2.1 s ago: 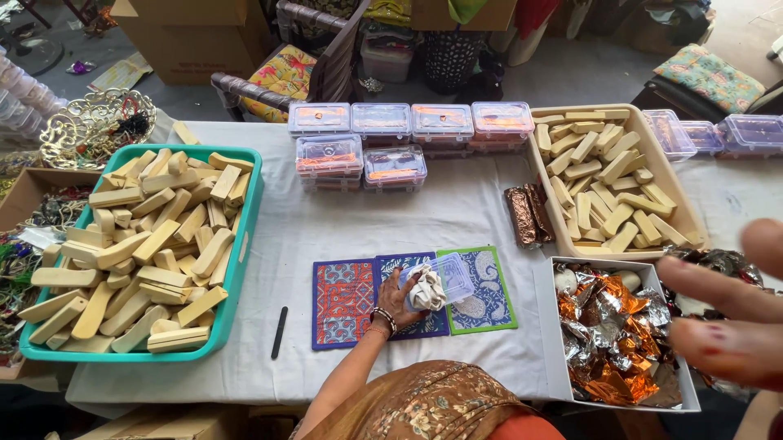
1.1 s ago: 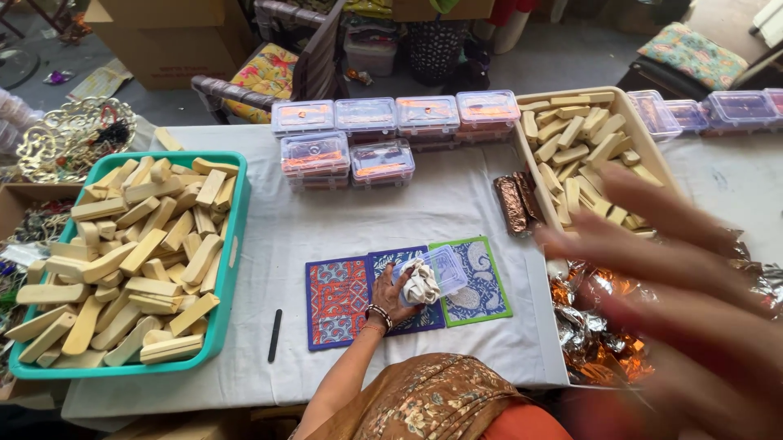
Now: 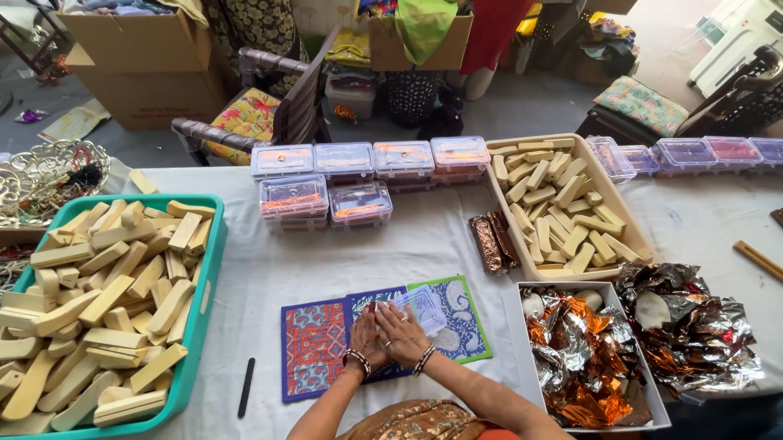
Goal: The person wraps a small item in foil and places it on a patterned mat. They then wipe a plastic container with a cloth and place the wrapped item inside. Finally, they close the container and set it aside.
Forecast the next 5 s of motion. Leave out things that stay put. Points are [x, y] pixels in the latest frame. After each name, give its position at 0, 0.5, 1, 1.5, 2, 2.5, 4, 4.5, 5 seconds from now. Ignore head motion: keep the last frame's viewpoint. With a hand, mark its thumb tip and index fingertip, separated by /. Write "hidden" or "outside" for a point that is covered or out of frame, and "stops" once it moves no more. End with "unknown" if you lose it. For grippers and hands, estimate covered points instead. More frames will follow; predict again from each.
clear plastic container with hinged lid: [412, 314] [414, 314] [407, 317] [407, 320] [412, 312] [409, 324] [432, 319] [432, 330] [430, 315]
white wiping cloth: [389, 320] hidden hidden hidden hidden [433, 304] [436, 323] [464, 295] [418, 326]
left hand: [394, 337]/[375, 302] [392, 338]/[375, 305] [404, 349]/[373, 300] [403, 349]/[373, 301] [396, 341]/[375, 303] [402, 331]/[371, 299] [406, 321]/[408, 316] [414, 330]/[408, 322] [416, 334]/[397, 301]
right hand: [380, 331]/[377, 306] [384, 335]/[381, 309] [413, 324]/[415, 299] [402, 306]/[402, 283] [383, 330]/[380, 304] [429, 307]/[436, 286] [441, 331]/[439, 319] [480, 287]/[466, 290] [422, 320]/[425, 313]

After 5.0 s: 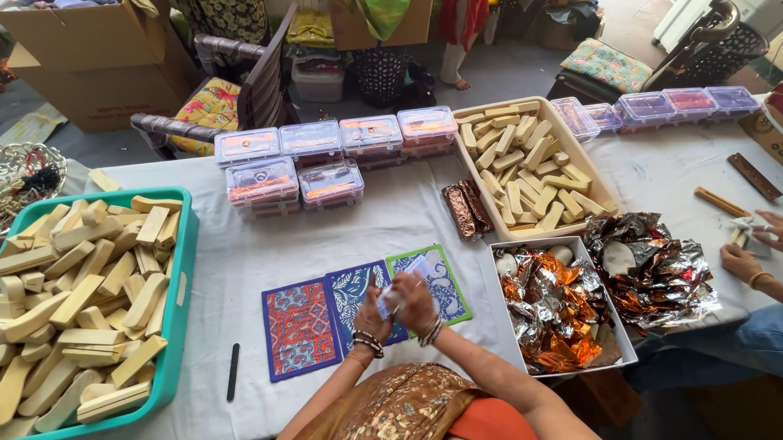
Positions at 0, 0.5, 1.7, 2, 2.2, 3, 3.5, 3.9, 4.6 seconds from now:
clear plastic container with hinged lid: [404, 286] [402, 288] [400, 297] [401, 304] [395, 297] [389, 297] [383, 312] [393, 302] [396, 297]
white wiping cloth: [393, 297] [399, 296] [439, 277] [424, 268] [429, 273] [409, 288] [383, 303] [406, 280] [418, 280]
left hand: [392, 306]/[370, 274] [393, 304]/[372, 274] [389, 320]/[379, 298] [407, 316]/[392, 291] [395, 301]/[385, 281] [398, 314]/[383, 292] [394, 319]/[376, 304] stops
right hand: [395, 291]/[399, 284] [397, 291]/[403, 279] [433, 267]/[431, 265] [419, 262]/[419, 264] [423, 260]/[412, 265] [409, 304]/[401, 280] [383, 311]/[381, 290] [404, 287]/[406, 271] [435, 292]/[420, 277]

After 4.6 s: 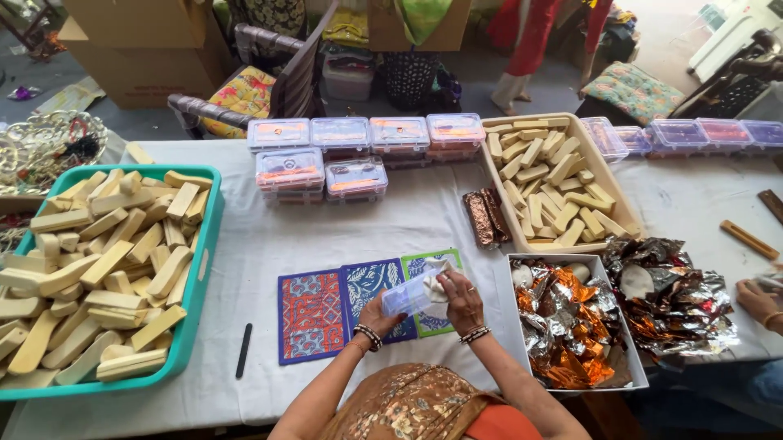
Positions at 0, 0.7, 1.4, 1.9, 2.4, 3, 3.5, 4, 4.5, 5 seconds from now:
white wiping cloth: [436, 280] [431, 276] [450, 271] [444, 271] [433, 288] [400, 283] [420, 265] [428, 274] [386, 290] [417, 272]
left hand: [406, 315]/[394, 300] [404, 307]/[397, 292] [392, 301]/[378, 273] [406, 303]/[405, 284] [384, 283]/[374, 264] [392, 297]/[391, 286] [395, 297]/[390, 290] stops
right hand: [451, 294]/[439, 277] [417, 298]/[418, 279] [443, 282]/[441, 267] [448, 268]/[436, 266] [419, 302]/[421, 285] [395, 296]/[403, 276] [418, 273]/[422, 257] [424, 292]/[422, 274] [390, 306]/[387, 289] [410, 287]/[416, 270]

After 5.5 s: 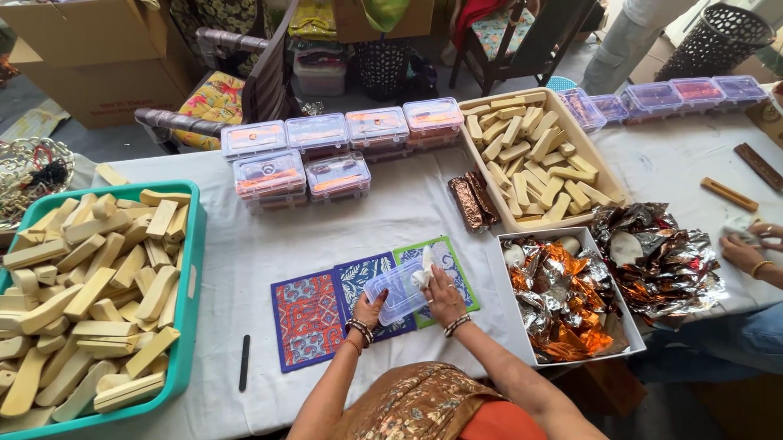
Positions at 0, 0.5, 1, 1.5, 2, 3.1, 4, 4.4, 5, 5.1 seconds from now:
white wiping cloth: [423, 270] [396, 279] [408, 276] [435, 270] [392, 283] [389, 277] [400, 268] [427, 260] [451, 260] [458, 252]
right hand: [424, 290]/[427, 270] [395, 295]/[391, 281] [409, 300]/[406, 282] [450, 287]/[439, 273] [402, 296]/[394, 275] [395, 292]/[390, 274] [409, 286]/[400, 270] [432, 274]/[431, 262] [468, 265]/[463, 263] [478, 261]/[468, 252]

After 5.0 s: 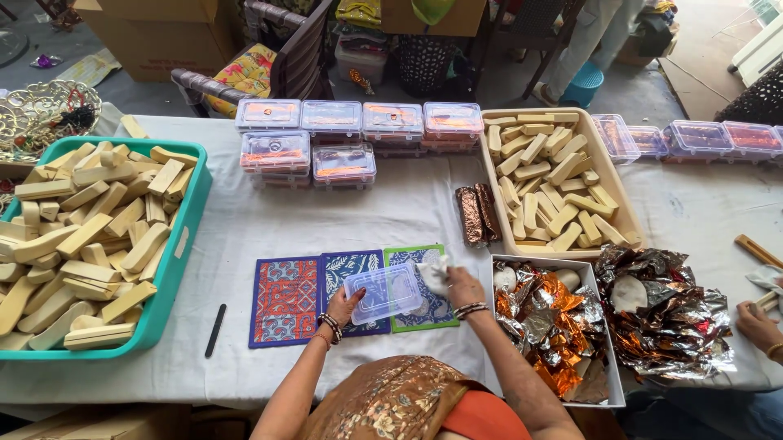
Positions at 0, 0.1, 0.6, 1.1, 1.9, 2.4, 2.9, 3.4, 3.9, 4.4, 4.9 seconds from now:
clear plastic container with hinged lid: [384, 292] [382, 291] [383, 291] [383, 292] [384, 291] [383, 290] [384, 292] [385, 291] [383, 290] [398, 267] [420, 243]
white wiping cloth: [434, 271] [443, 265] [447, 275] [514, 250] [527, 264] [524, 261] hidden hidden hidden [517, 269] [517, 269]
left hand: [365, 289]/[361, 287] [365, 288]/[361, 287] [366, 288]/[361, 286] [366, 288]/[362, 286] [367, 289]/[359, 290] [366, 287]/[363, 285] [366, 288]/[363, 283] [367, 288]/[364, 284] [364, 287]/[360, 283] [412, 291]/[396, 264] [407, 292]/[390, 261]
right hand: [450, 280]/[446, 277] [461, 278]/[453, 267] [461, 290]/[454, 280] [522, 269]/[524, 256] [513, 265]/[528, 269] [515, 264]/[537, 268] [500, 264]/[512, 264] [494, 254]/[513, 265] [510, 251]/[513, 252] [428, 286]/[429, 249] [444, 271]/[452, 241]

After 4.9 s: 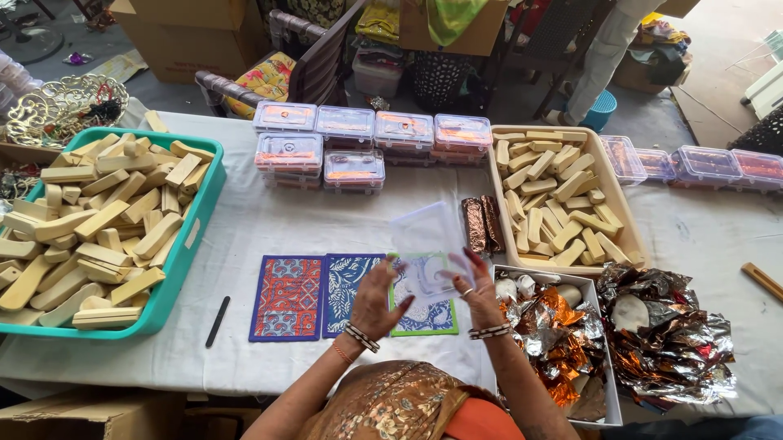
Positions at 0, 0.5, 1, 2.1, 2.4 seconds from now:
clear plastic container with hinged lid: [431, 251] [436, 260] [442, 295] [414, 281] [403, 289]
left hand: [415, 297]/[401, 265] [392, 276]/[366, 231] [397, 322]/[385, 242] [386, 297]/[376, 254] [369, 282]/[374, 267]
right hand: [453, 279]/[462, 251] [470, 295]/[471, 250] [482, 280]/[463, 265] [467, 261]/[448, 265] [444, 271]/[433, 271]

